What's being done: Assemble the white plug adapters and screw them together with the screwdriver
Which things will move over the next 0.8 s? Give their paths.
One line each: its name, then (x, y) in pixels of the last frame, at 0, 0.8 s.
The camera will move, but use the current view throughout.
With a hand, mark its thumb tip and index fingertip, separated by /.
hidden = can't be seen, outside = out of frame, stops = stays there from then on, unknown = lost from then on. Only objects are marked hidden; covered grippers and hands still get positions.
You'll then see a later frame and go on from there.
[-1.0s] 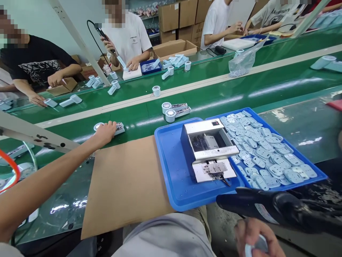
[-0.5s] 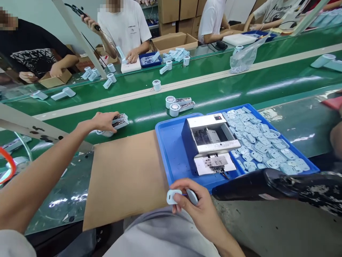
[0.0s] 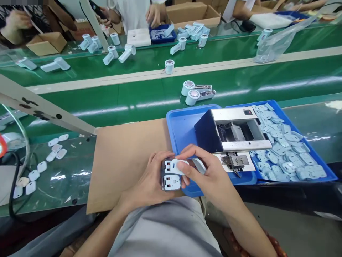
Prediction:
pair of white adapter bodies: (133, 124) (176, 180)
right hand: (173, 171)/(179, 165) (195, 161)/(196, 155)

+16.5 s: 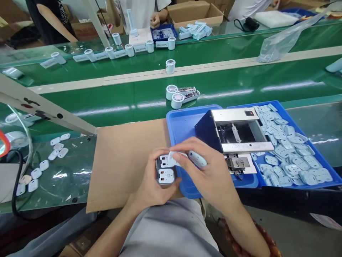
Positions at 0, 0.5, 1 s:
pair of white adapter bodies: (166, 170) (170, 172) (173, 181)
pale blue adapter cover: (175, 158) (167, 160) (174, 169)
small bunch of pale blue covers: (197, 159) (185, 159) (205, 173)
left hand: (179, 178)/(166, 152) (182, 175)/(164, 162) (198, 206)/(173, 173)
right hand: (175, 153)/(170, 154) (164, 155)/(176, 156) (198, 152)/(201, 159)

